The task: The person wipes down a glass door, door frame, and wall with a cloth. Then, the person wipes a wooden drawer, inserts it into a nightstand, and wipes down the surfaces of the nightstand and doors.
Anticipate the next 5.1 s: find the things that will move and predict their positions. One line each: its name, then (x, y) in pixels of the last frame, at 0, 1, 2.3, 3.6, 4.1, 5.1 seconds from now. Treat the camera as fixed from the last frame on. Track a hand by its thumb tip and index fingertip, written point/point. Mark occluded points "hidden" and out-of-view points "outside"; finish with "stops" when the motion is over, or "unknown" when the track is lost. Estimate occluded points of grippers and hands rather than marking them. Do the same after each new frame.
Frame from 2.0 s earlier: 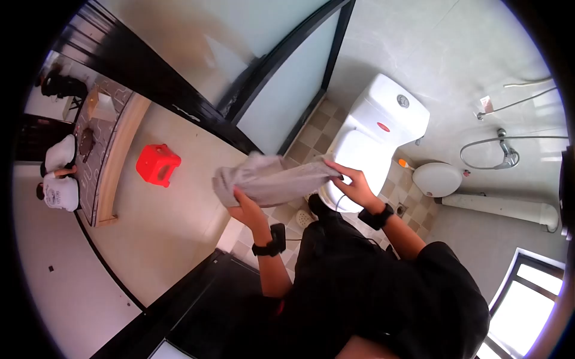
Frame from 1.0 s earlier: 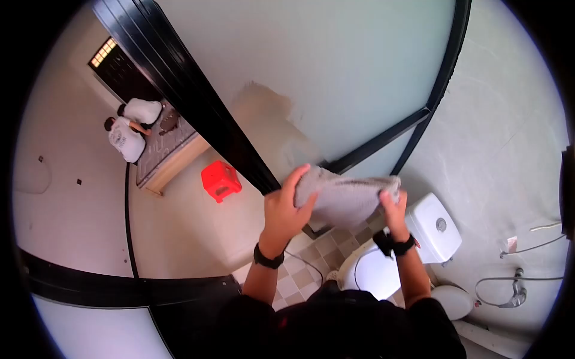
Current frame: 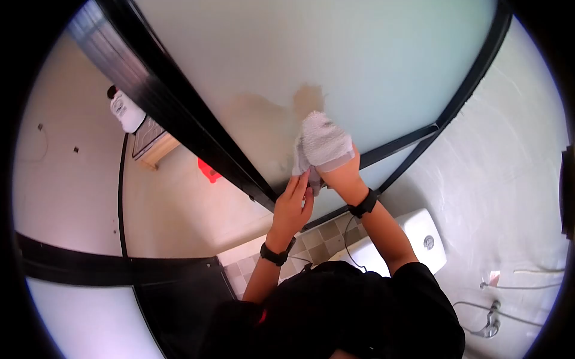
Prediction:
gray cloth: (322, 145) (320, 86) (292, 207) (343, 141) (300, 133) (238, 204)
left hand: (310, 190)/(308, 168) (330, 143)/(314, 115) (243, 235)/(257, 196) (330, 157)/(318, 149) (309, 155)/(297, 140) (226, 197)/(221, 197)
right hand: (309, 150)/(309, 127) (326, 116)/(325, 114) (323, 200)/(323, 186) (375, 150)/(388, 110) (306, 150)/(305, 132) (247, 188)/(247, 157)

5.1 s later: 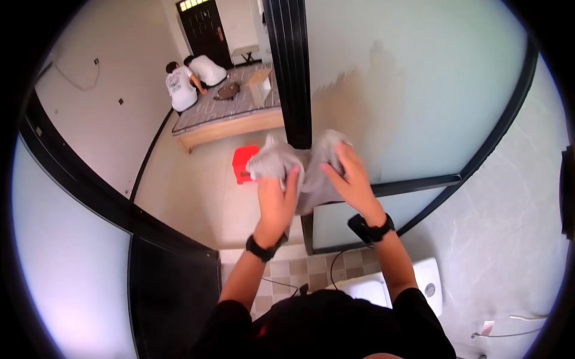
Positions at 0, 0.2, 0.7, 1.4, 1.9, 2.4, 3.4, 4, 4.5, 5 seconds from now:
gray cloth: (304, 168) (304, 140) (303, 209) (310, 280) (311, 180) (308, 193) (344, 157) (331, 208) (360, 213) (357, 295)
left hand: (296, 158)/(290, 159) (293, 142)/(290, 155) (301, 177)/(291, 188) (301, 265)/(294, 257) (289, 168)/(291, 182) (286, 195)/(292, 206) (345, 188)/(346, 175) (324, 233)/(325, 222) (342, 226)/(348, 217) (329, 274)/(335, 269)
right hand: (316, 156)/(325, 133) (302, 144)/(317, 128) (313, 203)/(317, 195) (332, 273)/(334, 260) (339, 190)/(334, 177) (309, 218)/(311, 208) (345, 147)/(350, 144) (331, 206)/(332, 193) (389, 206)/(391, 199) (388, 317)/(388, 313)

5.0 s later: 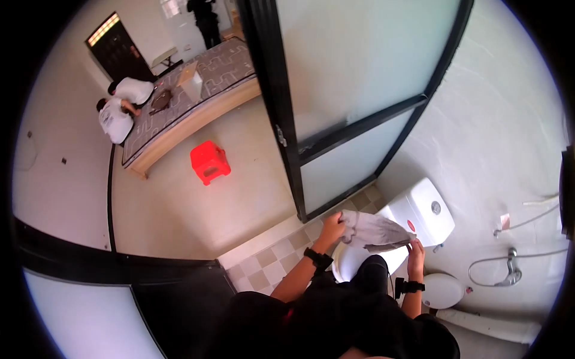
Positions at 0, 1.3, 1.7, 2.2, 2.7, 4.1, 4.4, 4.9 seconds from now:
gray cloth: (375, 232) (238, 280) (95, 276) (100, 286) (123, 276) (100, 257) (73, 258) (121, 261)
left hand: (339, 223)/(342, 217) (208, 298)/(209, 296) (104, 308)/(95, 307) (110, 277)/(103, 283) (131, 282)/(120, 276) (112, 260)/(97, 263) (93, 253)/(82, 262) (136, 256)/(121, 261)
right hand: (412, 240)/(411, 236) (246, 241)/(251, 236) (100, 260)/(92, 241) (100, 275)/(89, 271) (127, 258)/(119, 255) (101, 254)/(92, 250) (75, 259)/(69, 254) (117, 256)/(114, 256)

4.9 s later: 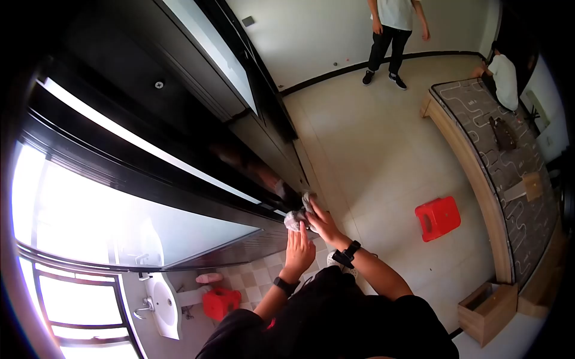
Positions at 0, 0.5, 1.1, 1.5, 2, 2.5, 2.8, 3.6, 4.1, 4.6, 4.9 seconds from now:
gray cloth: (300, 215) (276, 180) (301, 176) (286, 166) (269, 160) (281, 168) (262, 123) (260, 127) (273, 153) (381, 191) (433, 248)
left hand: (311, 237)/(300, 218) (301, 191)/(293, 189) (315, 196)/(311, 183) (300, 169)/(288, 158) (289, 156)/(274, 151) (299, 170)/(284, 168) (277, 129)/(263, 121) (267, 135)/(257, 137) (283, 151)/(273, 152) (407, 218)/(406, 225) (462, 238)/(462, 242)
right hand: (305, 210)/(307, 192) (274, 152)/(275, 128) (281, 145)/(274, 133) (309, 166)/(294, 148) (266, 151)/(256, 148) (273, 152)/(269, 155) (259, 115)/(255, 116) (261, 121)/(254, 118) (282, 151)/(274, 151) (352, 183)/(349, 185) (407, 250)/(401, 254)

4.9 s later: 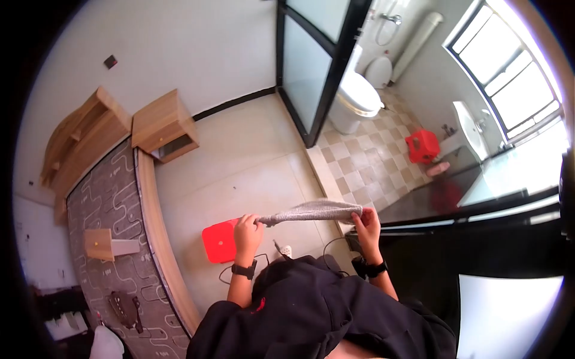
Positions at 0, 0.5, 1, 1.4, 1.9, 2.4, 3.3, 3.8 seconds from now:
gray cloth: (313, 213) (275, 155) (283, 76) (299, 28) (315, 29) (309, 18) (296, 10) (328, 18)
left hand: (257, 220)/(257, 214) (233, 151)/(231, 146) (251, 73)/(254, 74) (273, 27)/(276, 26) (307, 29)/(311, 22) (302, 21)/(308, 14) (289, 13)/(299, 7) (316, 24)/(328, 17)
right hand: (353, 212)/(359, 208) (314, 157)/(319, 149) (315, 81)/(313, 80) (326, 34)/(328, 33) (320, 39)/(324, 35) (312, 21)/(313, 20) (301, 13)/(302, 11) (328, 23)/(327, 22)

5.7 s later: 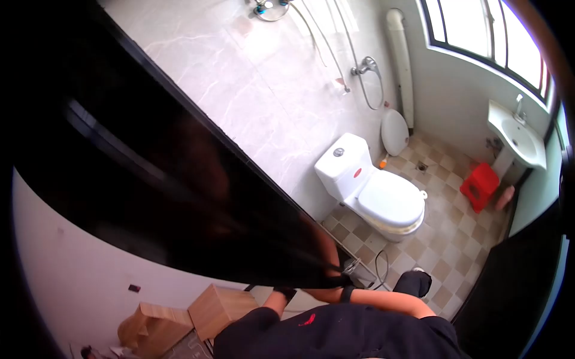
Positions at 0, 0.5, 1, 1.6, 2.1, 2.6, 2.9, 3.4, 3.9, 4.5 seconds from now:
gray cloth: (359, 272) (352, 294) (357, 281) (353, 269) (361, 274) (354, 253) (341, 220) (366, 265) (361, 214) (335, 183)
left hand: (310, 278)/(299, 253) (352, 280)/(321, 282) (360, 276)/(330, 283) (360, 266)/(334, 282) (367, 277)/(361, 277) (367, 254)/(353, 289) (355, 219)/(343, 240) (376, 262)/(371, 294) (379, 230)/(363, 238) (345, 206)/(336, 212)
right hand: (292, 288)/(288, 285) (368, 280)/(360, 284) (374, 273)/(370, 271) (358, 260)/(354, 257) (353, 252)/(349, 251) (339, 223)/(334, 222) (322, 186)/(316, 181) (363, 218)/(363, 223) (355, 181)/(356, 185) (309, 146)/(303, 151)

